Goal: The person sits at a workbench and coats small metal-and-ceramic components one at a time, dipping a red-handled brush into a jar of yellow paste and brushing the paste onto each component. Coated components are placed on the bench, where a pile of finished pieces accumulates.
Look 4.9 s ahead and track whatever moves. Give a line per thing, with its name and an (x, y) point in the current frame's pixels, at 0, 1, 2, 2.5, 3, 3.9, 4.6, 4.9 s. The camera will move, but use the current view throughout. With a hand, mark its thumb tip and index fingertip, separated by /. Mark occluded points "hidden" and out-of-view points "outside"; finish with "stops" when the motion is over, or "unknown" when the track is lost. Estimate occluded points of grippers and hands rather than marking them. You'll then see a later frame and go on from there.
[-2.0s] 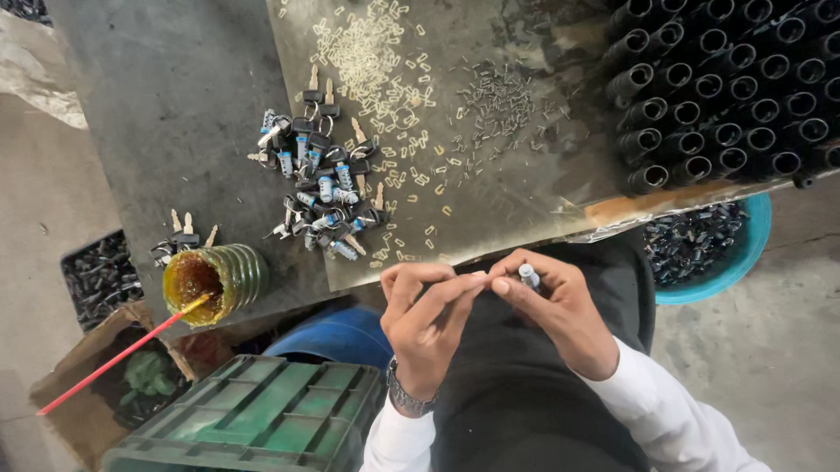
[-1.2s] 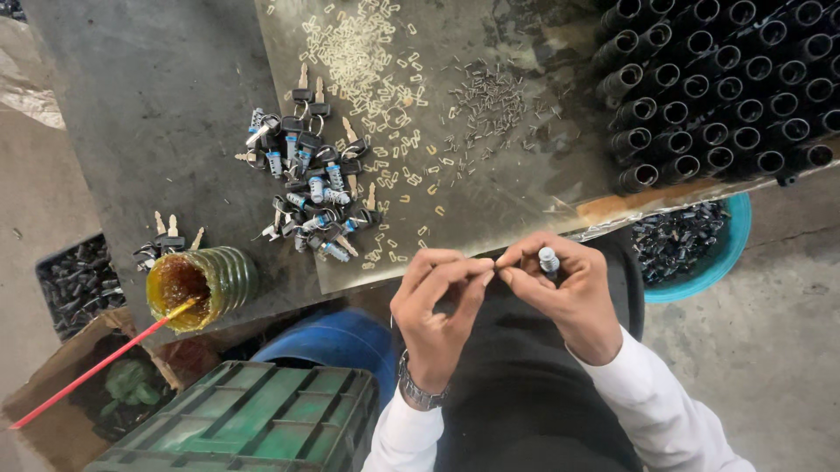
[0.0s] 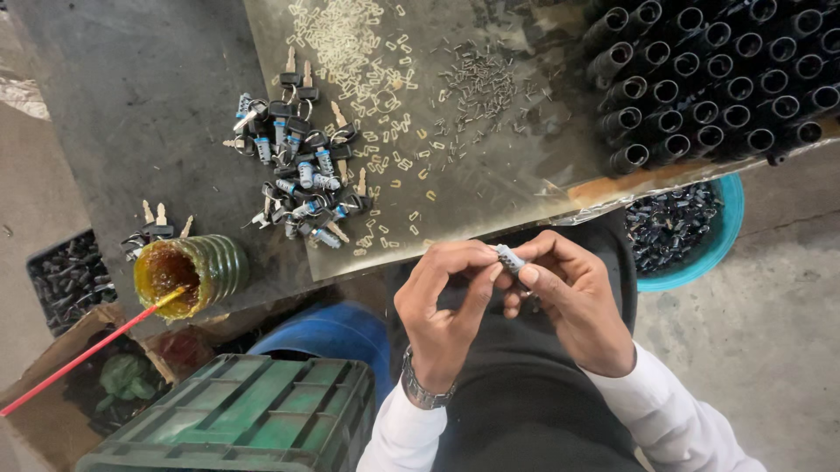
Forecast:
red-handled brush: (92, 351) (92, 351) (354, 292) (354, 292) (68, 382) (122, 347) stops
lock cylinder with key: (511, 261) (478, 262) (478, 271) (479, 275) (623, 236) hidden hidden hidden
lock cylinder with key: hidden hidden hidden hidden hidden (333, 198) (515, 276) (568, 274)
left hand: (493, 266)/(485, 256) (192, 344)/(172, 341) (303, 304)/(322, 290) (300, 309)/(320, 293) (43, 394)/(53, 397) (352, 202)/(326, 192) (488, 256)/(498, 271) (434, 211)/(432, 204)
right hand: (528, 271)/(519, 259) (497, 257)/(482, 272) (499, 269)/(495, 283) (500, 276)/(498, 283) (637, 239)/(628, 243) (545, 271)/(541, 255) (502, 287)/(506, 261) (555, 286)/(560, 268)

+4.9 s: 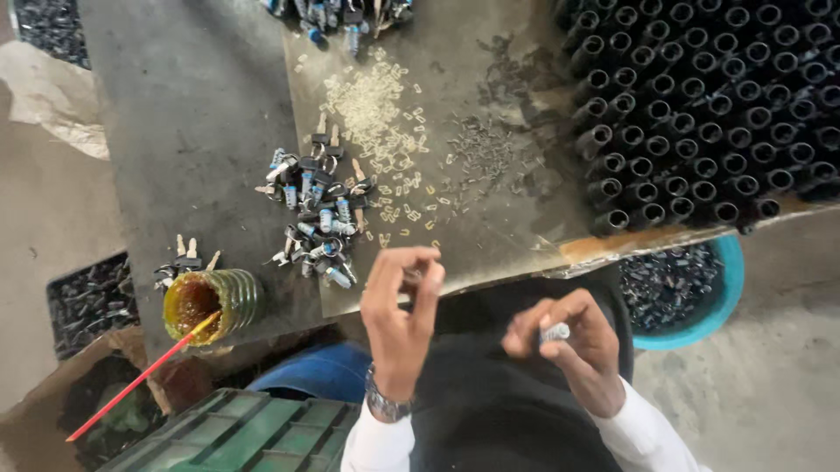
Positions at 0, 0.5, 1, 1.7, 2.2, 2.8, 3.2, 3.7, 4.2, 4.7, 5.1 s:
lock cylinder with key: (555, 333) (550, 314) (536, 309) (511, 310) (509, 313) (506, 310) (496, 316) (491, 310) (487, 307) stops
small brass wafer: hidden hidden (478, 285) (455, 291) (449, 292) (460, 297) (474, 314) (482, 307) hidden hidden hidden
left hand: (434, 268)/(432, 261) (481, 263)/(476, 235) (473, 298)/(474, 285) (448, 297)/(442, 290) (443, 300)/(439, 292) (449, 307)/(448, 298) (465, 325)/(462, 319) (474, 320)/(472, 314) (469, 312)/(469, 305) stops
right hand: (543, 344)/(548, 326) (559, 320)/(530, 317) (553, 307)/(521, 321) (524, 313)/(510, 312) (524, 319)/(509, 312) (511, 324)/(503, 316) (504, 333)/(490, 318) (498, 328)/(492, 319) (498, 322)/(494, 315) stops

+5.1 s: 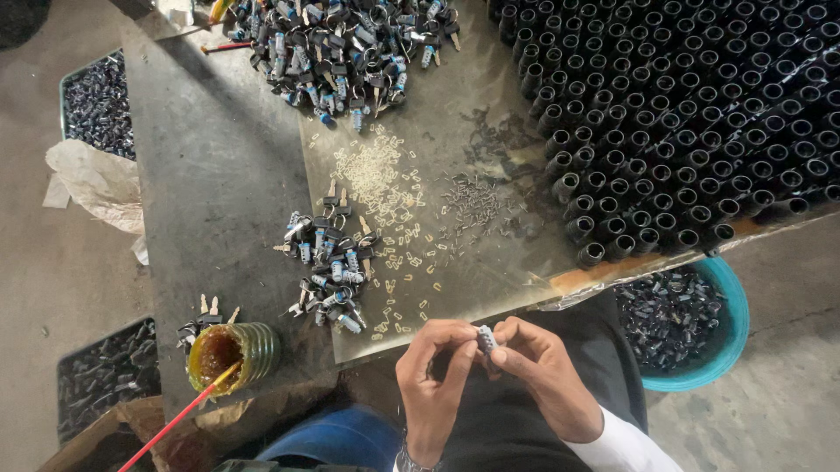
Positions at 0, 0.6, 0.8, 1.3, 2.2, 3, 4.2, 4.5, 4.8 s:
red-handled brush: (178, 418) (178, 418) (178, 418) (178, 418) (178, 418) (178, 418) (184, 423) (159, 418) (217, 390)
lock cylinder with key: (486, 340) (487, 340) (489, 339) (489, 339) (504, 357) (483, 371) (462, 359) (466, 351) (470, 342)
left hand: (469, 346)/(468, 338) (472, 347)/(471, 339) (473, 346)/(472, 339) (473, 345)/(472, 338) (490, 358)/(484, 350) (472, 372)/(466, 361) (195, 417)/(191, 412) (134, 436)/(134, 429) (184, 411)/(208, 392)
right hand: (496, 352)/(493, 347) (498, 354)/(495, 349) (498, 353)/(495, 348) (500, 352)/(495, 349) (514, 372)/(508, 366) (489, 388)/(496, 378) (472, 370)/(475, 367) (478, 361)/(477, 359) (482, 353)/(480, 354)

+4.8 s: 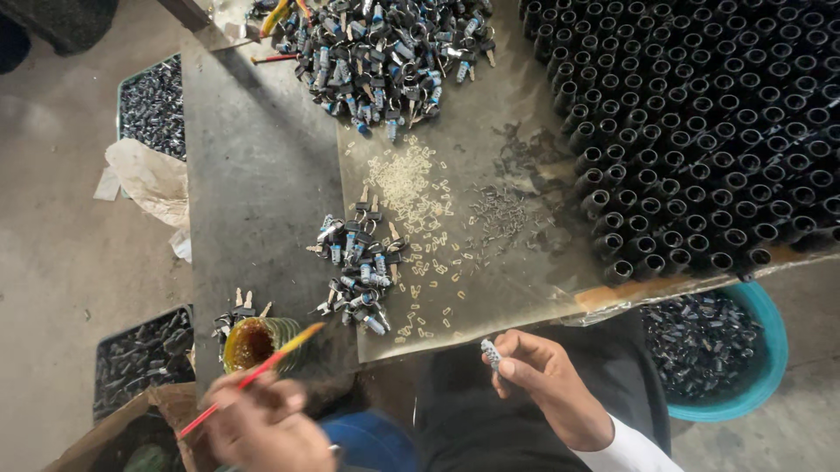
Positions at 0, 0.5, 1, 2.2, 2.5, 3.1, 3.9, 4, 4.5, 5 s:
red-handled brush: (251, 380) (387, 349) (424, 361) (320, 377) (176, 431) (186, 404) stops
lock cylinder with key: (491, 353) (516, 349) (521, 360) (558, 349) hidden hidden hidden hidden hidden hidden
lock cylinder with key: (374, 324) (374, 324) (374, 324) (374, 324) (374, 324) (376, 320) (516, 389) (529, 399) (542, 353) (525, 348)
left hand: (218, 398)/(240, 383) (352, 350)/(367, 345) (388, 361)/(402, 355) (286, 385)/(303, 378) (176, 420)/(176, 423) (390, 322)/(368, 329) (458, 304)/(456, 288) (468, 292)/(464, 268) (478, 348)/(470, 317) (460, 346)/(457, 337)
right hand: (502, 365)/(500, 365) (523, 361)/(521, 359) (531, 375)/(531, 369) (570, 366)/(561, 359) (673, 329)/(674, 327) (651, 341)/(657, 328) (507, 384)/(490, 381) (520, 401)/(503, 389) (553, 360)/(529, 351) (537, 360)/(518, 348)

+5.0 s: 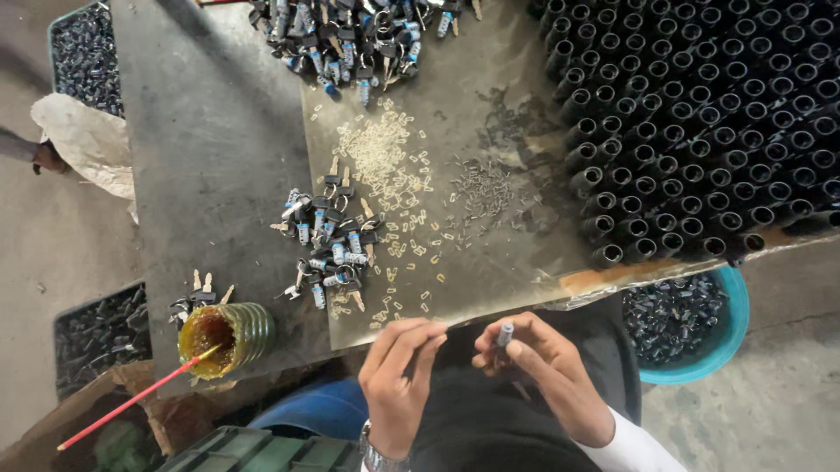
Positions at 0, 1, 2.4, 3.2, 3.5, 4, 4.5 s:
small brass wafer: (444, 330) (462, 331) (474, 344) (484, 349) (484, 348) (490, 353) hidden
left hand: (438, 336)/(435, 328) (456, 329)/(457, 330) (467, 349)/(463, 342) (477, 357)/(472, 346) (474, 355)/(471, 344) (477, 361)/(474, 352) (490, 356)/(484, 345)
right hand: (517, 349)/(498, 336) (526, 330)/(499, 326) (505, 353)/(493, 331) (503, 363)/(503, 353) (504, 360)/(503, 350) (513, 363)/(514, 353) (506, 370)/(514, 353)

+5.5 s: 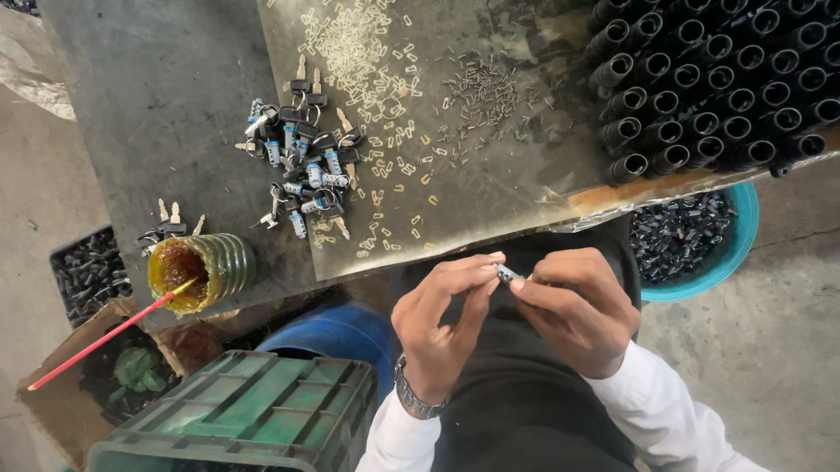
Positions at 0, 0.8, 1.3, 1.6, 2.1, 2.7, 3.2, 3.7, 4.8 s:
red-handled brush: (112, 334) (112, 334) (99, 350) (256, 325) (365, 317) (323, 325) (127, 323) (143, 333) (143, 333)
lock cylinder with key: (508, 274) (508, 314) (462, 285) (446, 285) (488, 278) (492, 276) hidden hidden hidden
lock cylinder with key: (298, 224) (298, 224) (298, 224) (298, 224) (298, 224) (298, 224) (298, 224) (302, 215) (578, 280)
left hand: (492, 275)/(484, 270) (176, 337)/(178, 327) (66, 369)/(88, 347) (201, 352)/(237, 327) (332, 331)/(353, 311) (282, 342)/(308, 319) (125, 326)/(113, 344) (347, 213)/(323, 217) (472, 231)/(451, 188)
right hand: (511, 286)/(521, 283) (498, 321)/(520, 301) (465, 296)/(476, 271) (456, 298)/(468, 274) (489, 289)/(512, 273) (499, 290)/(525, 276) (661, 251)/(682, 246) (661, 220)/(682, 206) (553, 286)/(535, 287)

